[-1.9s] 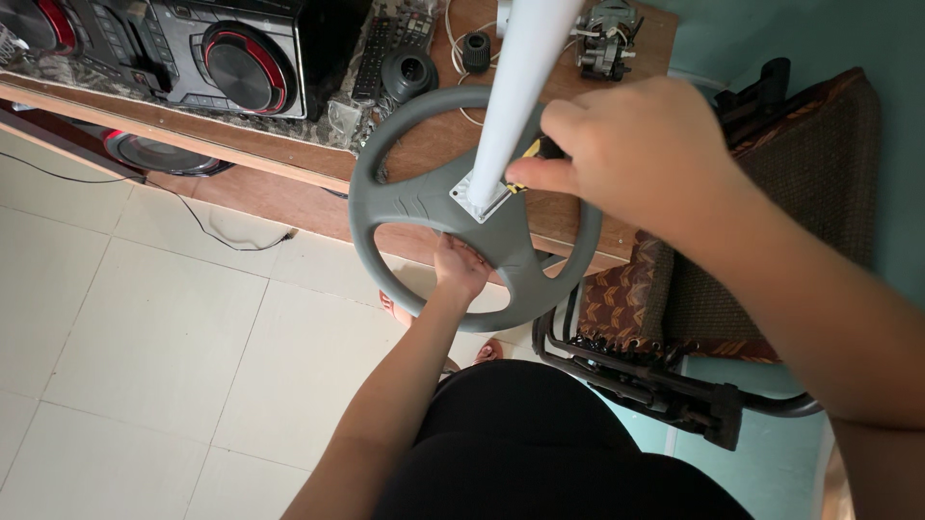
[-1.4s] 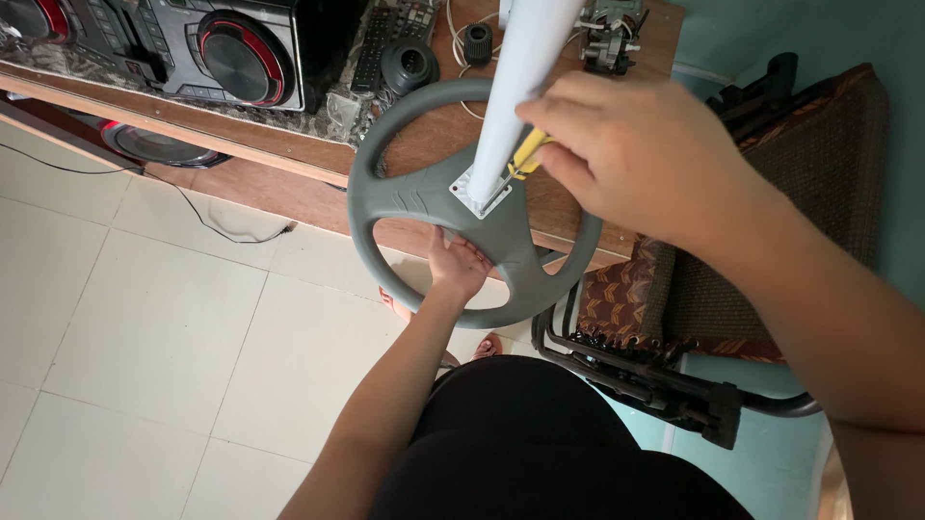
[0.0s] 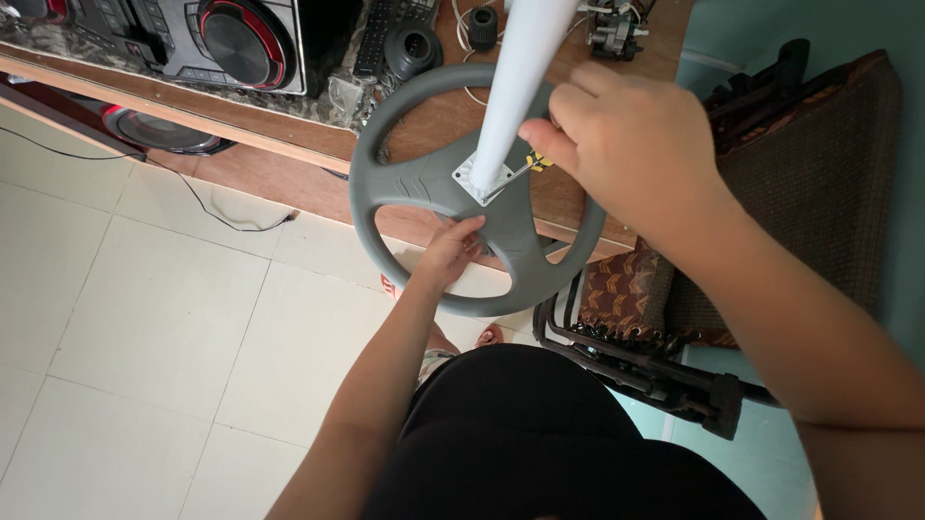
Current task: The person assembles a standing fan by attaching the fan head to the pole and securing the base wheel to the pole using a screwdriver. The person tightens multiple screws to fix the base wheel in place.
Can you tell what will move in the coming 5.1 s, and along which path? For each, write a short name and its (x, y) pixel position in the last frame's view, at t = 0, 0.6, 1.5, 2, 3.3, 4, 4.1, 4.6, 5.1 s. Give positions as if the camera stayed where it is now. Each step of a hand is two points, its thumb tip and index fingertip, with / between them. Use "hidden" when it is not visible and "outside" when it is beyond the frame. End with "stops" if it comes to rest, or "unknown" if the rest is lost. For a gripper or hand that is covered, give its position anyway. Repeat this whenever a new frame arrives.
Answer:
gray wheel-shaped fan base with white pole: (478, 185) (475, 186) (479, 170) (473, 170) (501, 174) (490, 182) (489, 183) (489, 179) (482, 171)
yellow and black screwdriver: (539, 159) (541, 146) (539, 121) (523, 125) (524, 92) (524, 97) (515, 109) (521, 94) (526, 90)
left hand: (483, 216)/(483, 213) (494, 271)/(457, 216) (480, 197)/(497, 198) (480, 203)/(495, 199) (539, 135)/(517, 91) (531, 135)/(509, 101) (521, 131)/(511, 94) (521, 136)/(513, 89) (535, 134)/(513, 106)
right hand: (521, 138)/(580, 131) (547, 145)/(561, 111) (530, 141)/(546, 100) (531, 133)/(551, 113) (517, 108)/(525, 65) (503, 125)/(534, 81) (512, 136)/(516, 84) (504, 131)/(545, 73) (516, 127)/(549, 79)

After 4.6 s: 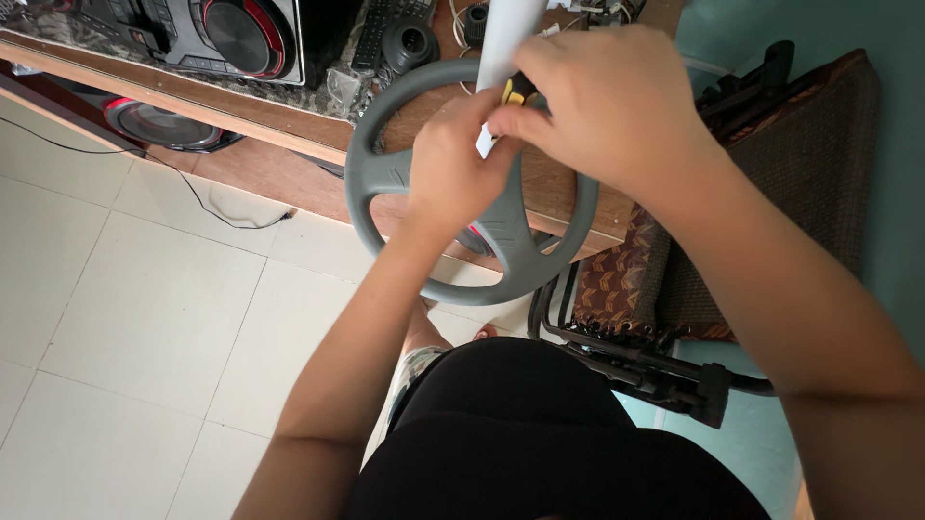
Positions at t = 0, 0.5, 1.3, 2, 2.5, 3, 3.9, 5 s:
gray wheel-shaped fan base with white pole: (477, 176) (472, 170) (464, 181) (455, 181) (452, 186) (449, 185) (473, 204) (507, 222)
yellow and black screwdriver: (513, 94) (517, 89) (511, 113) (498, 124) (499, 126) (499, 120) (547, 195) (747, 300)
left hand: (515, 135)/(507, 89) (529, 133)/(506, 105) (521, 134)/(518, 97) (518, 137)/(498, 107) (533, 138)/(511, 110) (529, 139)/(500, 96) (559, 178)/(554, 130) (500, 243)/(518, 246)
right hand: (497, 130)/(537, 73) (508, 127)/(541, 79) (517, 125)/(524, 88) (506, 140)/(529, 102) (517, 131)/(512, 95) (521, 111)/(524, 87) (590, 204)/(582, 179) (820, 332)/(817, 319)

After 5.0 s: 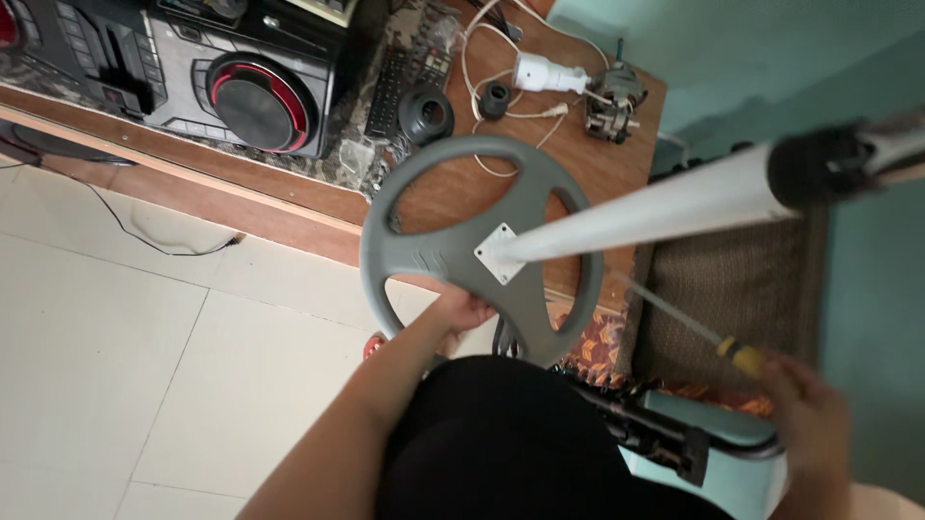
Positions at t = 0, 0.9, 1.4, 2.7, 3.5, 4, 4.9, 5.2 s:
gray wheel-shaped fan base with white pole: (494, 253) (493, 257) (479, 255) (481, 233) stops
yellow and black screwdriver: (715, 341) (700, 323) (655, 298) (592, 247) (606, 245) stops
small silver screw: hidden hidden hidden hidden (497, 288) (499, 282) (514, 270) (519, 235)
left hand: (482, 270)/(499, 274) (499, 278)/(510, 280) (481, 270)/(496, 275) (355, 162)/(350, 159) (497, 282)/(493, 291) (497, 268)/(495, 293) (483, 262)/(485, 285) (467, 285)/(468, 295)
right hand: (772, 370)/(768, 358) (734, 345)/(722, 335) (682, 323)/(669, 312) (595, 284)/(615, 262) (502, 290)/(503, 280) (510, 287)/(516, 279) (517, 279)/(522, 275) (524, 241)/(527, 230)

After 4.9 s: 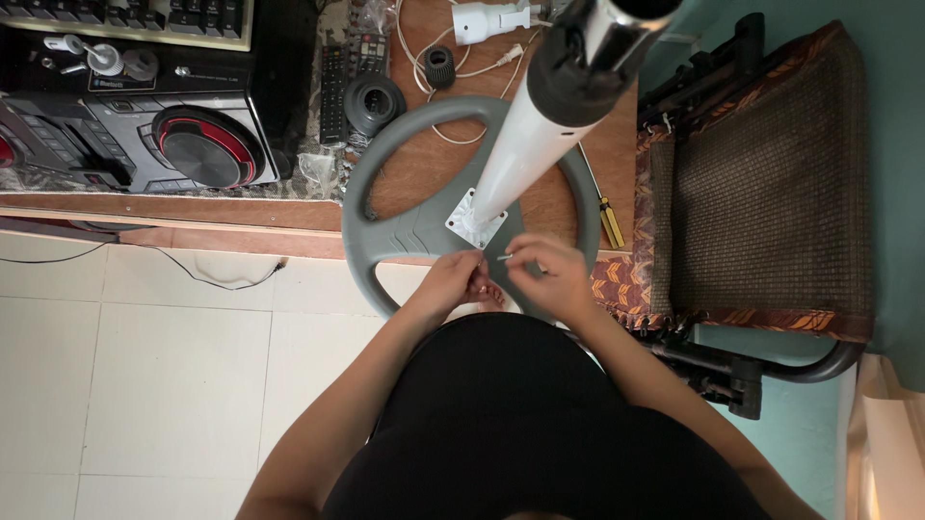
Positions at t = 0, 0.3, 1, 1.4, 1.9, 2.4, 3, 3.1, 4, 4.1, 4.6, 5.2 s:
gray wheel-shaped fan base with white pole: (473, 220) (473, 220) (492, 210) (497, 203) (500, 216) stops
small silver screw: (504, 257) (506, 216) hidden hidden hidden hidden hidden hidden hidden hidden hidden hidden
left hand: (479, 252)/(488, 273) (472, 278)/(477, 286) (488, 256)/(492, 255) (504, 226)/(516, 223) (510, 215)/(532, 213) (508, 223)/(528, 218) (511, 228)/(528, 221) (503, 225)/(519, 218) (520, 220)/(537, 215) (520, 221)/(537, 215) (517, 220)/(532, 214) (510, 225)/(520, 217)
right hand: (510, 264)/(513, 259) (512, 221)/(512, 209) (525, 203)/(528, 190) (552, 197)/(544, 202) (528, 199)/(522, 195) (537, 207)/(533, 205) (539, 204)/(533, 204) (538, 205)/(532, 204) (537, 203)/(536, 200) (537, 202)/(537, 199) (541, 207)/(540, 203) (526, 211)/(524, 199)

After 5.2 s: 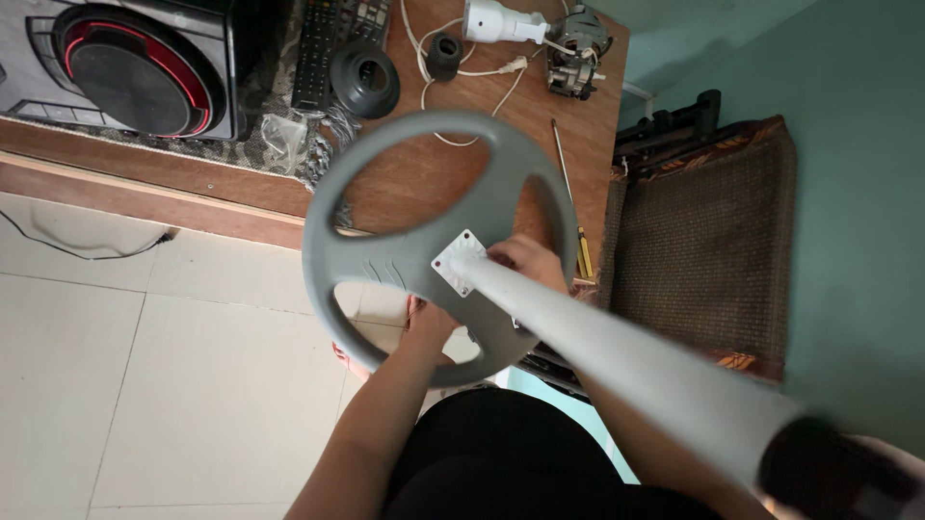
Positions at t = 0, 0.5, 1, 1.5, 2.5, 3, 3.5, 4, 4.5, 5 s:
gray wheel-shaped fan base with white pole: (455, 260) (453, 258) (454, 261) (449, 261) (451, 257) (450, 257) (448, 253) (450, 250) (451, 241) (454, 239)
left hand: (457, 260)/(469, 252) (461, 259)/(477, 248) (456, 260)/(475, 251) (467, 259)/(485, 255) (470, 257)/(491, 257) (466, 254)/(489, 256) (466, 253)/(489, 256) (465, 250)/(489, 252) (464, 242)/(488, 244) (471, 241)/(494, 245)
right hand: (491, 270)/(490, 254) (490, 261)/(498, 252) (484, 261)/(489, 258) (480, 265)/(481, 253) (481, 260)/(483, 251) (478, 253)/(479, 247) (481, 258)/(481, 252) (484, 249)/(492, 245) (483, 246)/(489, 234) (486, 247)/(496, 234)

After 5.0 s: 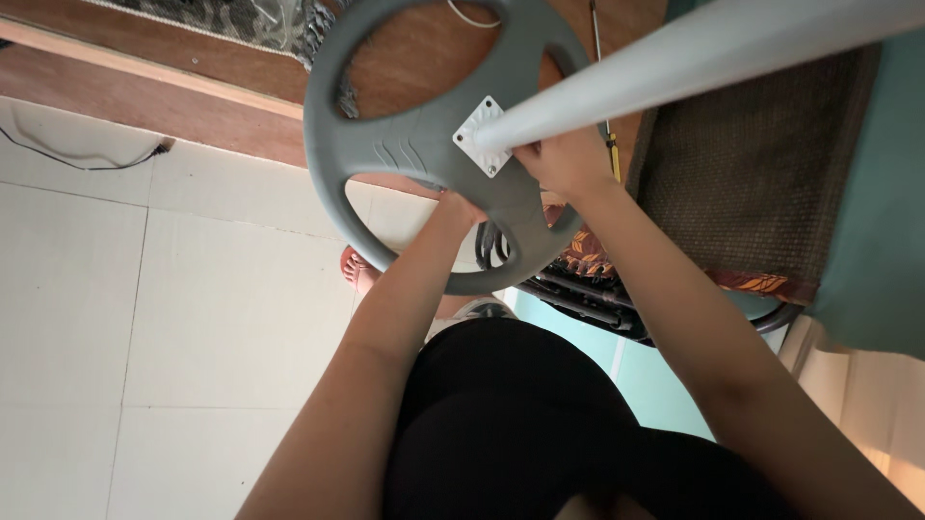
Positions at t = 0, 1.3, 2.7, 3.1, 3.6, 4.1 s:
gray wheel-shaped fan base with white pole: (476, 139) (476, 139) (462, 144) (460, 143) (460, 142) (454, 154)
yellow and black screwdriver: (610, 136) (610, 136) (616, 150) (747, 163) (687, 159) (652, 138)
left hand: (495, 145)/(521, 150) (490, 146)/(514, 151) (469, 159)/(492, 157) (468, 162)/(489, 162) (422, 189)/(465, 184) (454, 199)/(454, 190)
right hand: (513, 145)/(526, 129) (521, 143)/(521, 134) (615, 180)/(629, 175) (774, 195)/(773, 192) (766, 144)/(777, 150) (712, 116)/(731, 120)

